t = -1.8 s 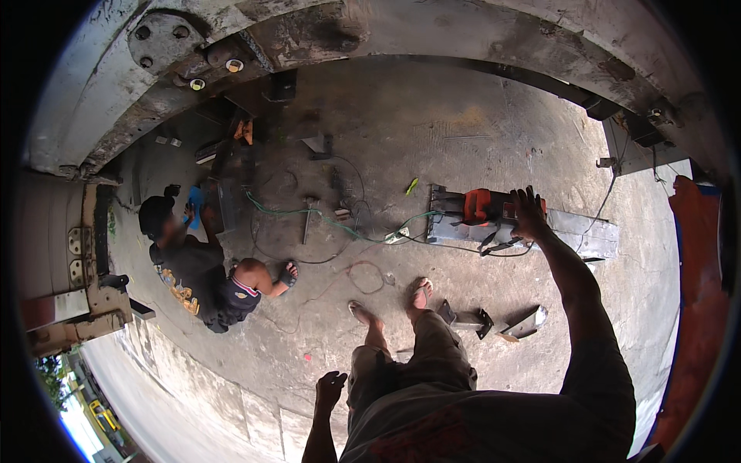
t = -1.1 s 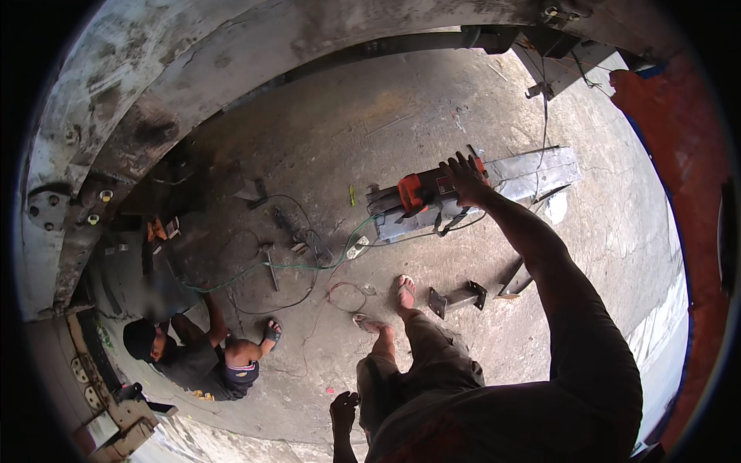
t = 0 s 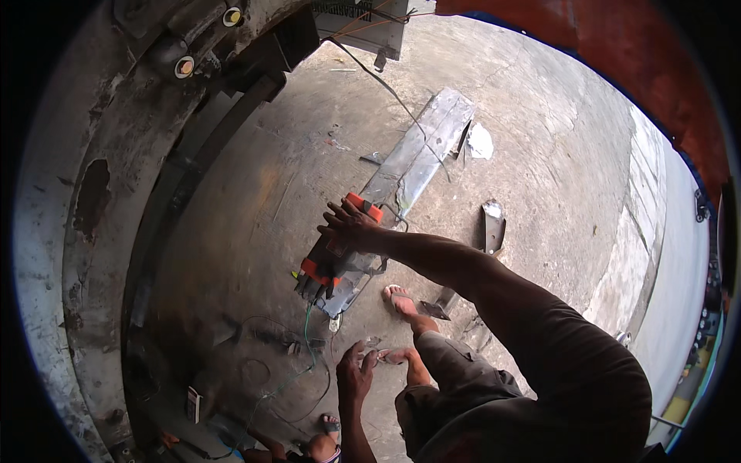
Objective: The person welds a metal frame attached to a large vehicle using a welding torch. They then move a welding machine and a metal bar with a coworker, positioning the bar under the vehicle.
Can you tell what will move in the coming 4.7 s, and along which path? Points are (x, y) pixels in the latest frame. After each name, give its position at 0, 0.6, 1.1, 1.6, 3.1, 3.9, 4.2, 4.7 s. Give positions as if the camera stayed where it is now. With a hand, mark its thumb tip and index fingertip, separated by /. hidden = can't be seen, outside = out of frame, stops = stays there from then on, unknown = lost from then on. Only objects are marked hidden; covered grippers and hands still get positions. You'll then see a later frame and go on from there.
long gray wooden bench: (394, 185) (394, 185) (391, 192) (392, 206) (354, 308) (355, 311) (355, 314) (346, 327)
orange and black welding machine: (338, 247) (338, 247) (342, 247) (338, 259) (262, 447) stops
left hand: (375, 359)/(362, 351) (293, 233)/(292, 239) (335, 224)/(338, 234) (330, 246)/(334, 254) (370, 310)/(336, 292) (361, 289)/(337, 297) (362, 294)/(337, 302) (348, 317)/(325, 323)
right hand: (357, 248)/(321, 228) (426, 189)/(425, 202) (410, 178)/(412, 183) (408, 193)/(409, 204) (427, 252)/(433, 249) (429, 224)/(440, 227) (427, 228)/(441, 234) (415, 243)/(427, 247)

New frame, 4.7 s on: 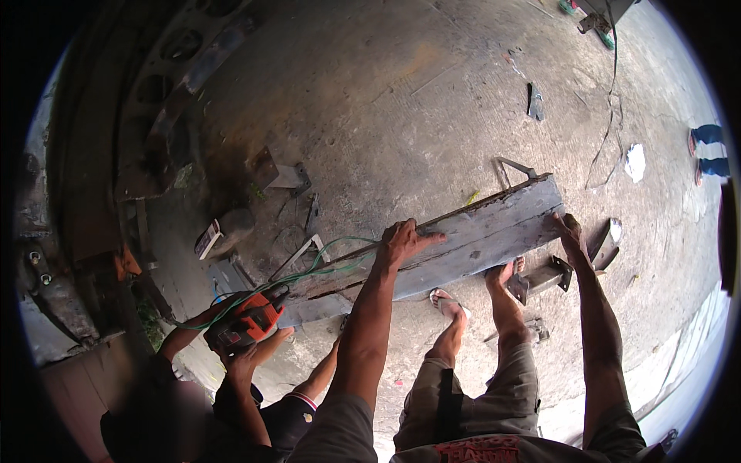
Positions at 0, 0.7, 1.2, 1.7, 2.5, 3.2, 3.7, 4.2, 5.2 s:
long gray wooden bench: (423, 251) (391, 251) (369, 270) (374, 268) (373, 265) (370, 267) (400, 244) (415, 243) (320, 269)
left hand: (441, 245)/(409, 236) (375, 250)/(358, 243) (381, 278)/(347, 288) (368, 285)/(376, 273) (369, 291)/(380, 282) (368, 291)/(379, 281) (356, 285)/(370, 271) (356, 282)/(375, 269) (341, 289)/(341, 283)
right hand: (554, 215)/(560, 227) (501, 197)/(509, 204) (502, 195)/(511, 201) (506, 192)/(513, 198) (514, 210)/(520, 219) (510, 210)/(519, 218) (497, 215)/(504, 215) (491, 215)/(498, 214) (429, 273)/(439, 266)

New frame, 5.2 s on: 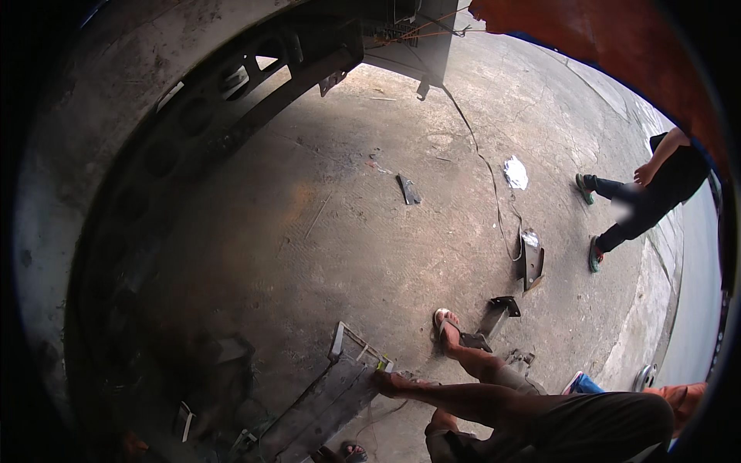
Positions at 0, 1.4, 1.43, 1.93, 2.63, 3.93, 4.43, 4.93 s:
long gray wooden bench: (307, 417) (302, 431) stops
right hand: (399, 376)/(403, 366) (447, 265)/(440, 260) (427, 249)/(421, 247) (256, 229)/(265, 234) (278, 152)/(263, 137) (244, 129)/(233, 107) (238, 137)/(233, 114) (236, 142)/(231, 115)

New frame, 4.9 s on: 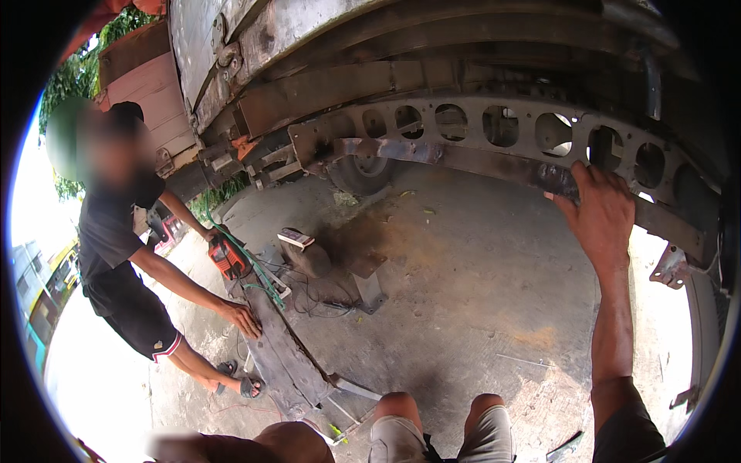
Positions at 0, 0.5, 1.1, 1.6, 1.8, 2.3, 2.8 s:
left hand: (100, 391)/(127, 407) (96, 391)/(127, 363) (147, 446)/(86, 376) (452, 259)/(447, 160) (462, 182)/(464, 129) (455, 176)/(451, 132) (435, 167)/(424, 128)
right hand: (559, 199)/(579, 173) (554, 200)/(573, 179) (565, 203)/(580, 179) (544, 203)/(563, 176) (546, 208)/(562, 175) (557, 194)/(563, 165) (559, 179)/(559, 145)

